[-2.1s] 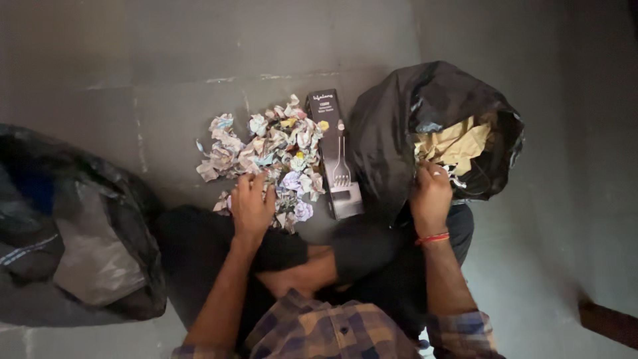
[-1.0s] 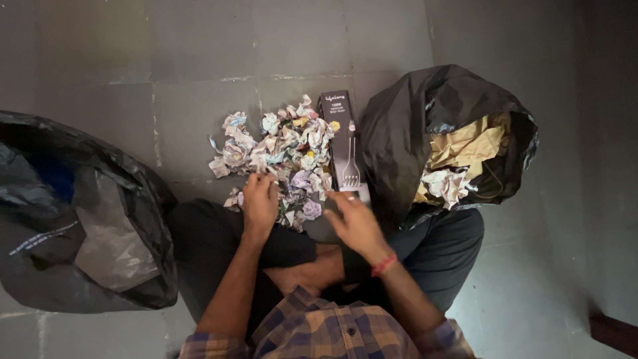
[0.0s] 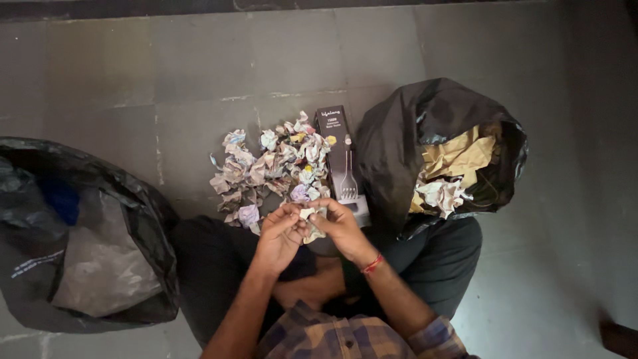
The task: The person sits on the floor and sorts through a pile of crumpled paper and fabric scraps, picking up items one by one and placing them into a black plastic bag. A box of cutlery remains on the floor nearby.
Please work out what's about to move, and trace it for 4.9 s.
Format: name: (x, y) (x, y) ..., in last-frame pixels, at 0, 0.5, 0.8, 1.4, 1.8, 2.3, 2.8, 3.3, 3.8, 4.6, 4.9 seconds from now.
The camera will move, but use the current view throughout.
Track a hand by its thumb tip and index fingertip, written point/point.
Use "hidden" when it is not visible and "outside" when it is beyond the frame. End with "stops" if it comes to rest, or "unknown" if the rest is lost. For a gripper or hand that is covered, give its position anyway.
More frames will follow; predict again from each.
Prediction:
crumpled cream paper scrap: (312, 220) (307, 215) (305, 207) (392, 191) hidden hidden hidden hidden hidden hidden hidden
crumpled whitish newspaper scrap: hidden hidden hidden (229, 202) (233, 192) (237, 196) (292, 210) (335, 223) (334, 223) (420, 157) hidden
left hand: (293, 216)/(295, 213) (306, 219)/(304, 213) (308, 209)/(305, 202) (284, 210)/(289, 205) (239, 193)/(228, 180) (242, 202)/(240, 198) (285, 202)/(284, 193) (335, 230)/(334, 215) (329, 225)/(331, 222) (271, 195)/(269, 191) (271, 194)/(269, 190)
right hand: (313, 218)/(308, 207) (320, 223)/(313, 202) (319, 229)/(313, 201) (401, 203)/(401, 193) (437, 189)/(430, 178) (430, 187)/(433, 181) (384, 213)/(386, 205) (344, 227)/(343, 218) (339, 238)/(338, 223) (414, 172)/(410, 167) (430, 157)/(427, 144)

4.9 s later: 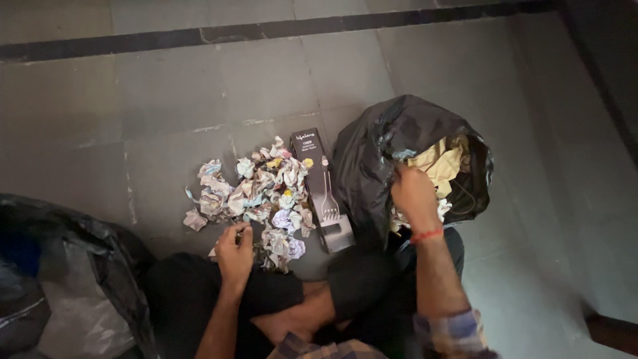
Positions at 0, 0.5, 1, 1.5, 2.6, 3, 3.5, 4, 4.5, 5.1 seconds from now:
crumpled white and lilac paper scrap: (292, 173) (292, 173) (292, 173) (295, 170) (310, 245) (307, 245) (382, 211) (388, 158) hidden hidden
left hand: (248, 228)/(246, 224) (247, 226)/(246, 222) (237, 216)/(235, 214) (307, 181)/(286, 159) (305, 253)/(298, 237) (301, 246)/(301, 242) (309, 258)/(316, 241) (223, 215)/(222, 207) (202, 214)/(195, 211) (189, 208)/(184, 210)
right hand: (399, 178)/(395, 165) (380, 130)/(395, 96) (322, 254)/(311, 247) (310, 266)/(302, 257) (322, 249)/(316, 236) (310, 266)/(311, 244) (393, 216)/(383, 202) (387, 174)/(381, 163) (407, 252)/(409, 236) (406, 256)/(409, 241)

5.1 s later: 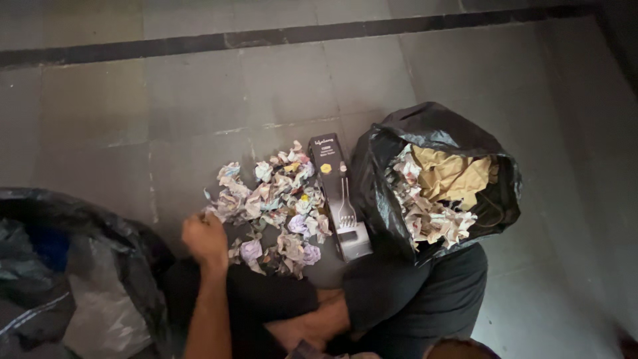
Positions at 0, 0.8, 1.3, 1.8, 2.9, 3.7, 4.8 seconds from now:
crumpled pinkish newspaper scrap: (208, 214) (330, 241) (330, 242) (402, 167) hidden hidden hidden
left hand: (208, 213)/(203, 215) (324, 250)/(323, 236) (317, 246)/(323, 238) (225, 200)/(209, 196) (262, 227)/(261, 230) (265, 239)/(267, 238) (292, 238)/(291, 234)
right hand: (429, 275)/(433, 260) (338, 238)/(334, 233) (347, 250)/(334, 233) (401, 176)/(400, 173) (311, 284)/(303, 272) (315, 271)/(314, 262) (313, 265)/(313, 258)

